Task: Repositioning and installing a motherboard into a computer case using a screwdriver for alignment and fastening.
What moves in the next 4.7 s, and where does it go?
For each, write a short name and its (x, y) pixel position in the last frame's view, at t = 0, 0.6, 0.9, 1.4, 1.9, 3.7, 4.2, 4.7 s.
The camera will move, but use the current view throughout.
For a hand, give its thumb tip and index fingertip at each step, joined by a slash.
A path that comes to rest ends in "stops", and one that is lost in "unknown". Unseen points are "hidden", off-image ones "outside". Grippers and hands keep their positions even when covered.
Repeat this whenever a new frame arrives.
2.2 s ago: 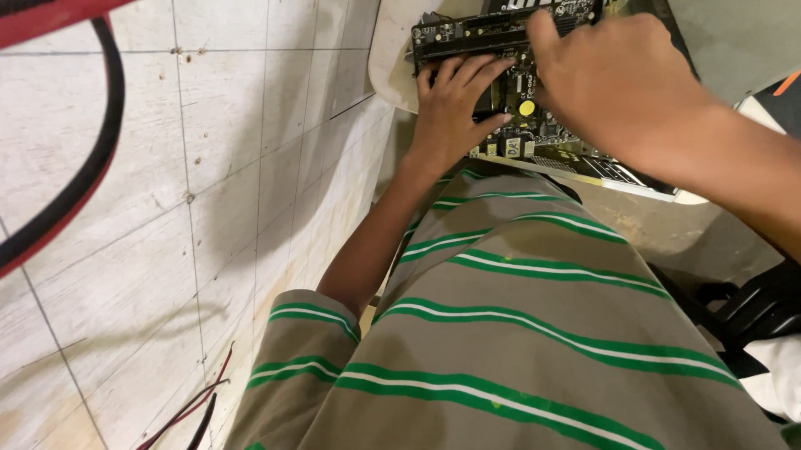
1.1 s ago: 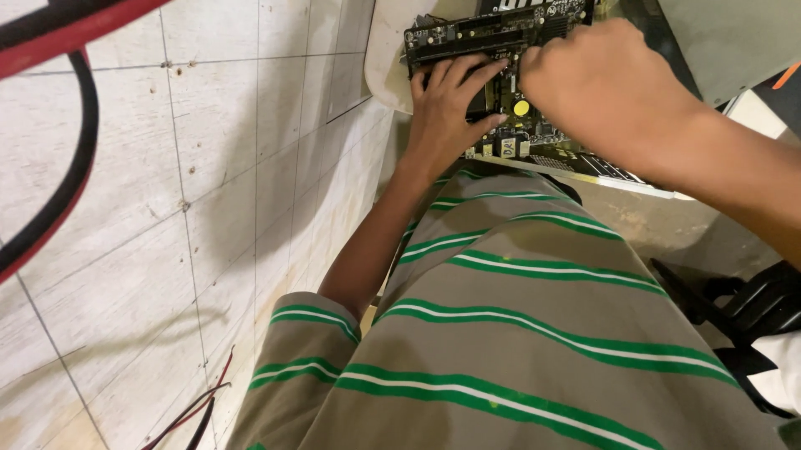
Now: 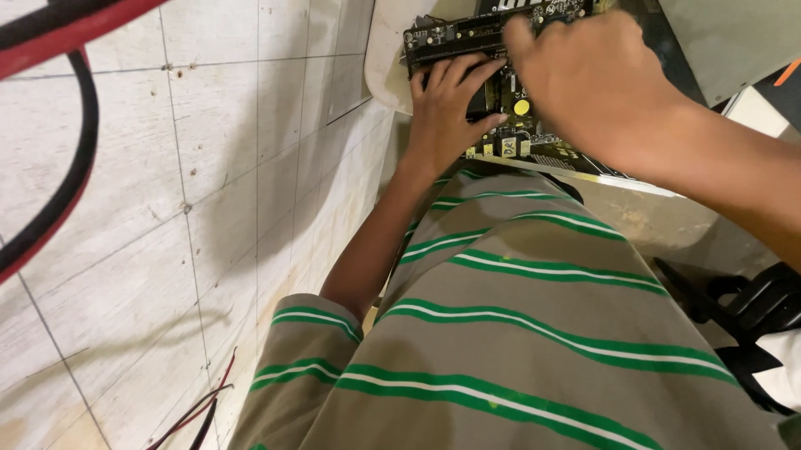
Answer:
black motherboard: (503, 79) (500, 80) (494, 83) (495, 87) (506, 83) (516, 74) (523, 71) (526, 72)
left hand: (503, 120)/(500, 61) (508, 122)/(500, 62) (501, 118)/(496, 65) (510, 125)/(499, 67) (506, 123)/(504, 66) (518, 111)/(520, 51) (527, 107)/(527, 48) (534, 109)/(521, 55)
right hand: (550, 70)/(553, 56) (546, 85)/(572, 85) (532, 84)/(544, 88) (548, 105)/(556, 113) (799, 142)/(782, 109) unknown

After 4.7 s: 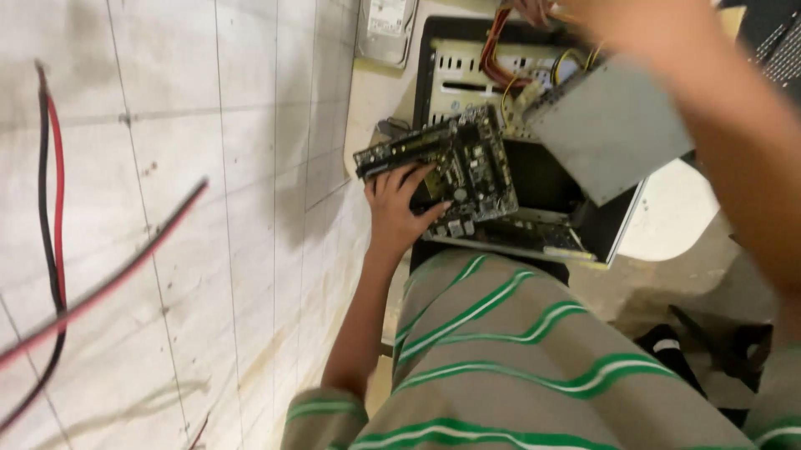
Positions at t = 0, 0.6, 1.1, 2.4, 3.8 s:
black motherboard: (441, 176) (437, 184) (438, 190) (443, 191) (431, 197)
left hand: (452, 203)/(433, 164) (451, 213)/(436, 174) (449, 216)/(436, 178) (451, 222)/(433, 181) (446, 220)/(455, 209)

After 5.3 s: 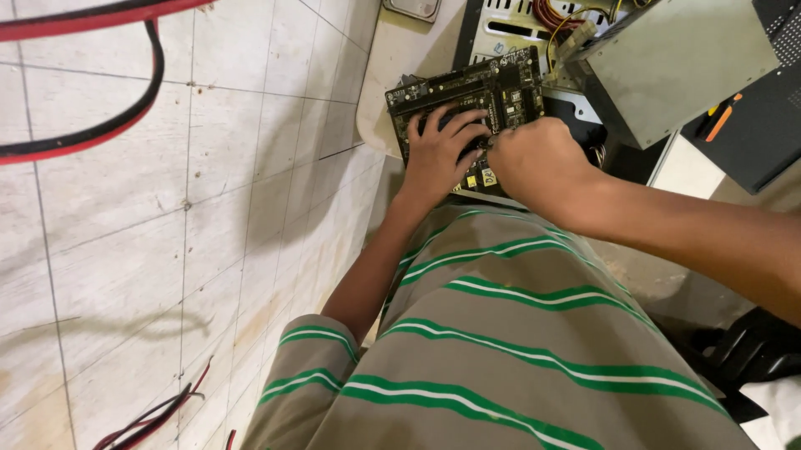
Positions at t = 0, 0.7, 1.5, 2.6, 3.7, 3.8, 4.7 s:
left hand: (481, 147)/(488, 130) (479, 148)/(481, 117) (480, 147)/(484, 121) (473, 145)/(486, 123) (477, 152)/(483, 120) (483, 150)/(484, 121) (405, 138)/(394, 110)
right hand: (520, 146)/(525, 161) (509, 141)/(512, 129) (505, 154)/(512, 161) (506, 135)/(502, 150) (505, 152)/(514, 159) (528, 158)/(536, 164) (549, 117)/(553, 113)

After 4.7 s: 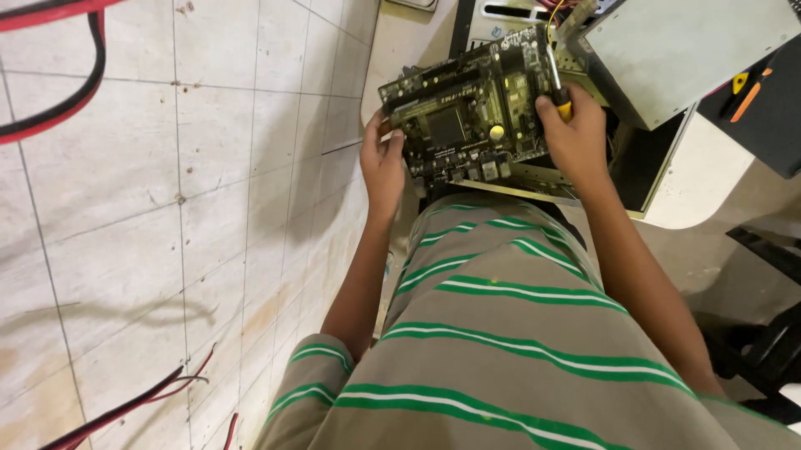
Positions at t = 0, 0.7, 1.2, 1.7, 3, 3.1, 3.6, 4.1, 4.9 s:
black motherboard: (468, 110) (567, 132) (564, 138) (557, 145) (557, 134) (555, 135) (554, 128) (553, 130) (547, 129)
yellow and black screwdriver: (561, 98) (641, 166) (636, 159) (629, 156) (623, 153) (623, 153) (632, 155) (697, 121) (627, 135)
grey metal power supply: (678, 41) (678, 41) (678, 41) (678, 41) (678, 41) (678, 41) (678, 41) (653, 59) (652, 82)
left hand: (398, 137)/(386, 110) (469, 132)/(465, 97) (477, 135)/(486, 101) (476, 144)/(484, 101) (496, 90)/(497, 102) (495, 91)/(501, 97) (487, 85)/(493, 96) (485, 87)/(496, 91) (477, 89)/(488, 88)
right hand: (541, 106)/(546, 101) (614, 161)/(640, 156) (612, 156)/(632, 159) (607, 163)/(626, 160) (594, 159)/(613, 170) (595, 158)/(611, 167) (601, 163)/(630, 146) (647, 99)/(698, 64) (614, 137)/(629, 105)

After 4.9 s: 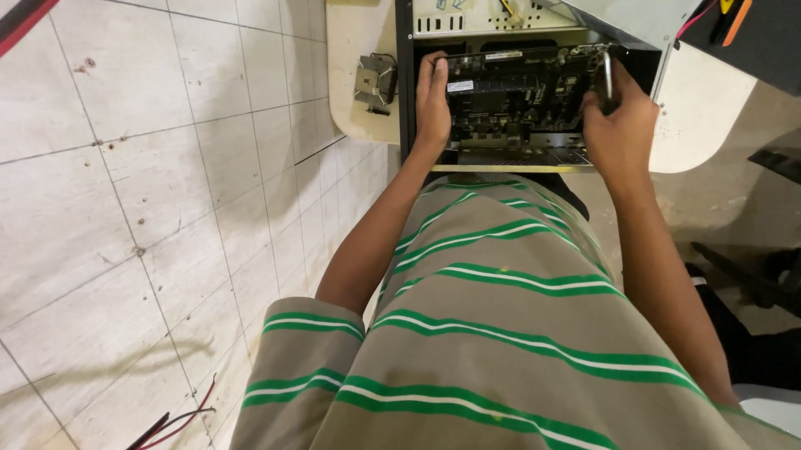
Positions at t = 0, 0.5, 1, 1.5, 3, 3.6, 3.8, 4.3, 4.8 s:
black motherboard: (522, 99) (509, 100) (499, 91) (500, 92) (528, 95) (522, 93) stops
yellow and black screwdriver: (609, 95) (601, 84) (593, 80) (581, 90) (605, 83) (595, 65) (587, 64) (582, 66) (578, 74)
left hand: (440, 65)/(452, 60) (437, 58)/(431, 54) (431, 57)/(425, 65) (434, 54)/(451, 78) (474, 55)/(474, 58) (472, 58)/(475, 49) (473, 61)/(474, 54) (466, 53)/(465, 52) (475, 57)/(460, 49)
right hand: (595, 99)/(608, 60) (590, 92)/(588, 80) (590, 111)/(597, 92) (579, 110)/(606, 106) (599, 85)/(606, 87) (584, 78)/(589, 89) (574, 63)/(592, 74) (574, 71)/(584, 84) (574, 88)/(586, 100)

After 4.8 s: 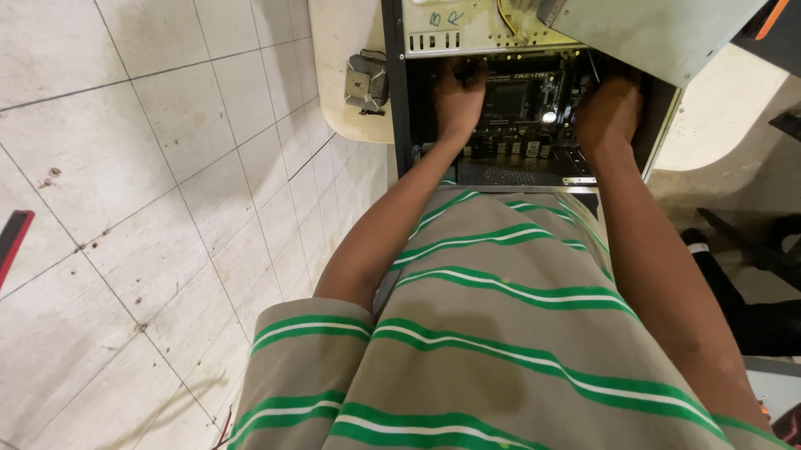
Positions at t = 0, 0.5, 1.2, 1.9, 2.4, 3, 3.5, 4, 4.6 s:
yellow and black screwdriver: (596, 76) (594, 74) (596, 70) (603, 67) (596, 89) (706, 112) (757, 188) (547, 214) (518, 200)
left hand: (480, 71)/(464, 60) (481, 72)/(462, 62) (471, 73)/(455, 73) (465, 102)/(465, 81) (462, 108)/(463, 88) (455, 104)/(439, 70) (476, 149)/(480, 124) (499, 217)/(508, 210) (468, 189)/(470, 183)
right hand: (591, 92)/(604, 105) (598, 103)/(611, 118) (600, 99)/(612, 120) (598, 95)/(612, 100) (587, 108)/(609, 110) (692, 110)/(708, 97) (735, 152)/(730, 153) (532, 184)/(525, 188) (490, 181)/(488, 170)

